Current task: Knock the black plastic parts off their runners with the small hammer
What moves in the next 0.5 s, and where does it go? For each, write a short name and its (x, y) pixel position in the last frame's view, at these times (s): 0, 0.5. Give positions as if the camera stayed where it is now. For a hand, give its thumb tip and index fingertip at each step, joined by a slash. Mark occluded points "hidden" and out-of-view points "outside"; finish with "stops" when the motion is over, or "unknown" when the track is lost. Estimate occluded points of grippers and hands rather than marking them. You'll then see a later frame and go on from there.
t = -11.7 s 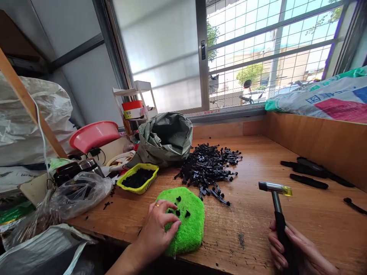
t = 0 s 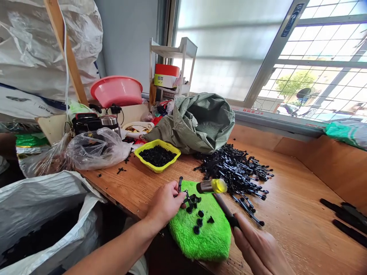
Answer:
right hand: (231, 234)/(220, 226) (236, 229)/(234, 244)

